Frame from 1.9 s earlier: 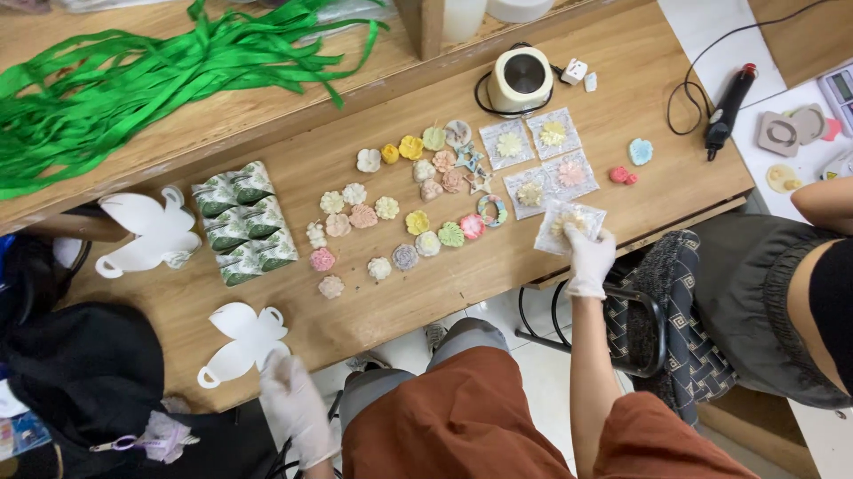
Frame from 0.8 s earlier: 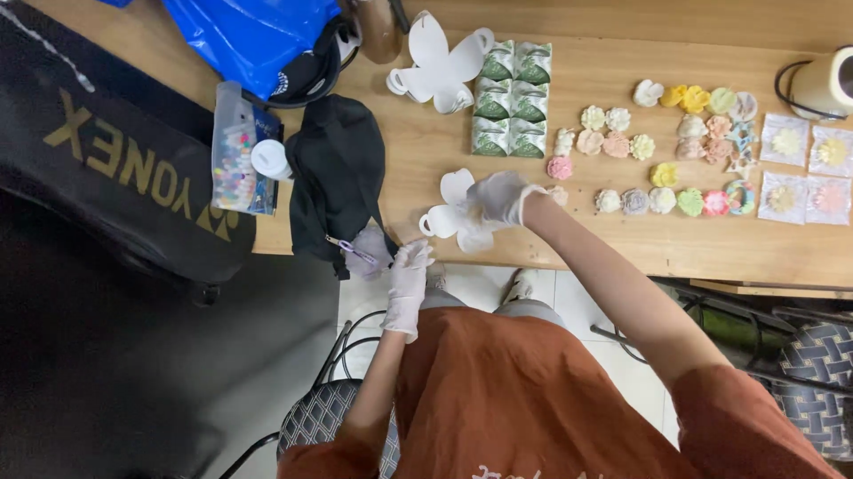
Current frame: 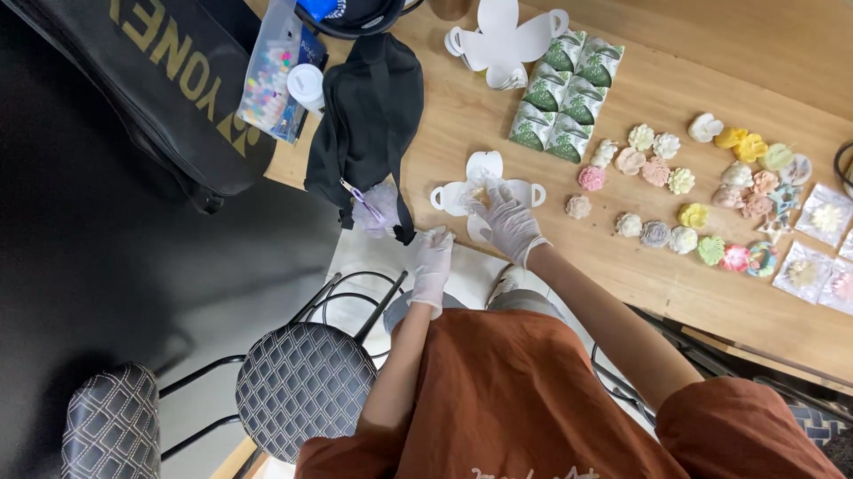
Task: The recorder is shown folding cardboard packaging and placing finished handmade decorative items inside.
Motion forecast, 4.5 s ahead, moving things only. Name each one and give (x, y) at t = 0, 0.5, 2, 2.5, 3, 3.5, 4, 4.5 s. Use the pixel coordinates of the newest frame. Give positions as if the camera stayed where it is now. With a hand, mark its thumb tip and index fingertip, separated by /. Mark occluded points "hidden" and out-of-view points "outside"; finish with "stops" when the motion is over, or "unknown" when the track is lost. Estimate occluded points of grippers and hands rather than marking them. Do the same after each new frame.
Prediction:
bagged beige flower ornament: (480, 196) (484, 195) (488, 212) hidden hidden hidden hidden hidden
green and white folding gift box: (485, 197) (486, 197) (485, 211) (487, 210) (489, 208) (491, 216) (495, 212) (494, 210)
left hand: (450, 236)/(445, 229) (449, 219)/(440, 213) (472, 213)/(466, 192) (493, 230)/(487, 184) (490, 221)/(501, 185) (485, 214)/(489, 201) (481, 208)/(481, 207) (486, 211)/(489, 190)
right hand: (482, 231)/(474, 199) (483, 228)/(481, 193) (508, 214)/(522, 204) (495, 225)/(502, 196) (496, 219)/(498, 206) (505, 218)/(505, 213) (508, 226)/(533, 189) (505, 212)/(503, 194)

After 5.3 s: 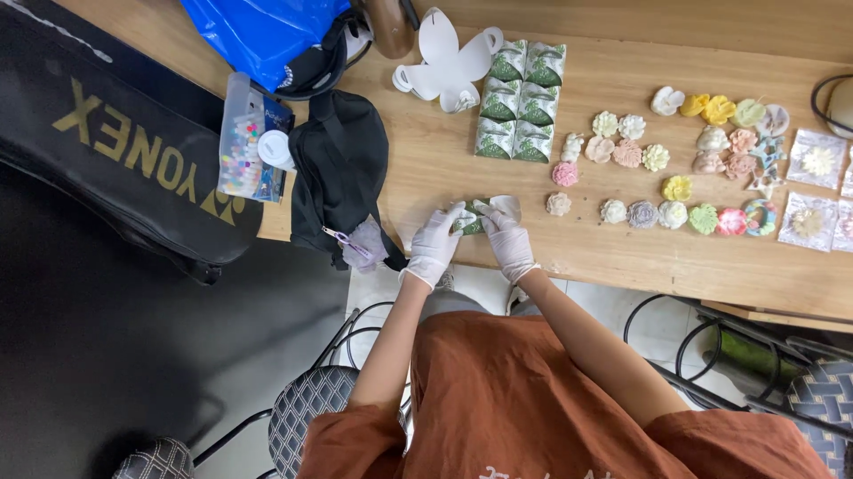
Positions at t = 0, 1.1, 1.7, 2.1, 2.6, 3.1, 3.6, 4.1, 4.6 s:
green and white folding gift box: (472, 217) (471, 216) (463, 222) (461, 224) (464, 223) (467, 223) (468, 222) (458, 224) (478, 178)
left hand: (458, 232)/(462, 204) (465, 235)/(461, 199) (445, 248)/(418, 242) (422, 231)/(426, 227) (448, 230)/(442, 212) (457, 231)/(456, 212) (459, 232)/(456, 214) (456, 240)/(434, 214) (444, 248)/(426, 224)
right hand: (483, 220)/(480, 206) (486, 217)/(493, 197) (477, 221)/(481, 202) (483, 225)/(487, 202) (476, 229)/(480, 211) (477, 228)/(478, 221) (480, 224)/(485, 222) (462, 231)/(460, 207) (477, 179)/(485, 182)

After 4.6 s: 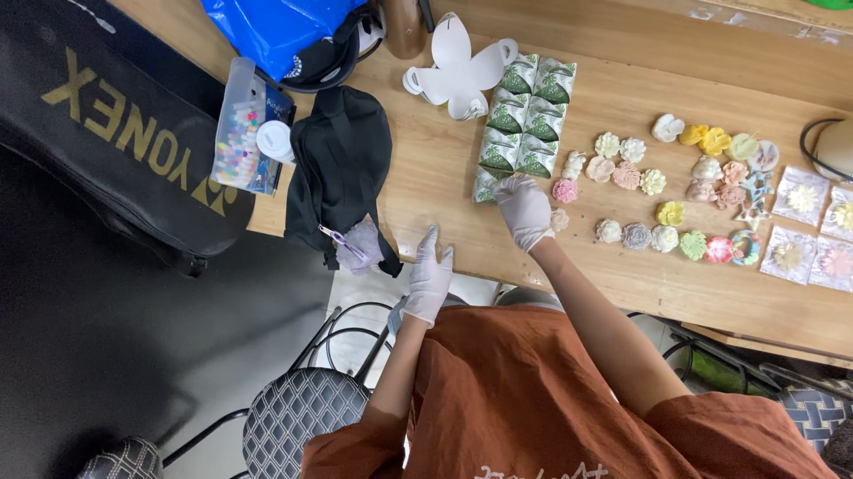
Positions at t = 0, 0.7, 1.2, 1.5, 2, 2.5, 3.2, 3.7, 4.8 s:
green and white folding gift box: (458, 72) (458, 72) (479, 76) (480, 75) (481, 63) (496, 268) (507, 253) stops
bagged cream flower ornament: (788, 254) (788, 254) (788, 254) (788, 254) (788, 254) (788, 254) (793, 240) (832, 234) (563, 248)
left hand: (452, 252)/(435, 227) (472, 160)/(475, 128) (441, 78)/(444, 70) (442, 70)/(443, 74) (434, 96)/(438, 54) (472, 283)/(480, 258) (496, 292)/(483, 256) (497, 279)/(482, 249) (496, 289)/(498, 289)
right hand: (492, 186)/(499, 189) (540, 214)/(548, 193) (583, 288)/(598, 271) (576, 280)/(591, 264) (602, 292)/(615, 277) (732, 307)/(733, 301) (791, 233)/(790, 245) (827, 233)/(847, 230) (566, 254)/(565, 246)

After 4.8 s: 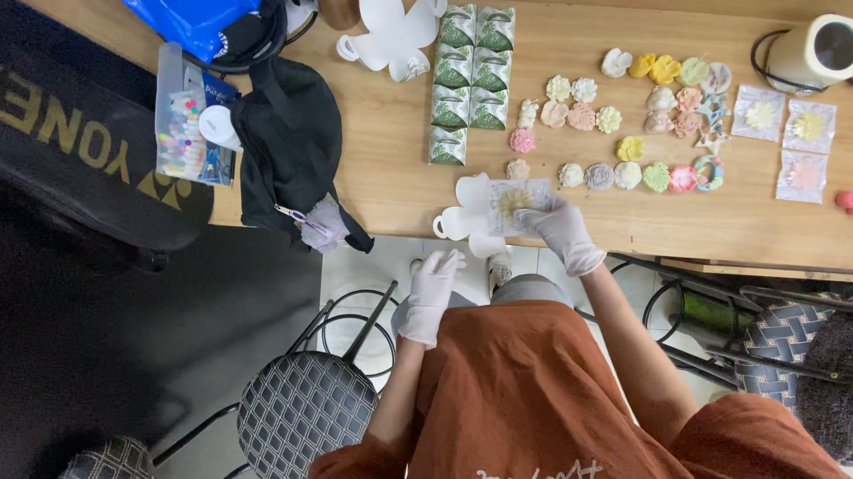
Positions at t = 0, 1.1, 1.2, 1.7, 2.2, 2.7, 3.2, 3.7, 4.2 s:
bagged cream flower ornament: (516, 206) (474, 217) (473, 218) (467, 220) (464, 222) (466, 228) (476, 227) (478, 223) hidden
left hand: (457, 256)/(460, 256) (440, 278)/(440, 275) (442, 276)/(440, 273) (473, 266)/(483, 266) (441, 249)/(444, 252) (448, 247)/(435, 242) (457, 235)/(450, 231) (463, 229)/(451, 201) (485, 234)/(479, 195)
right hand: (521, 213)/(521, 204) (482, 222)/(485, 207) (482, 221)/(482, 205) (475, 221)/(477, 204) (474, 251)/(460, 219) (489, 244)/(492, 232) (495, 225)/(509, 227) (493, 224)/(507, 209) (487, 236)/(486, 207)

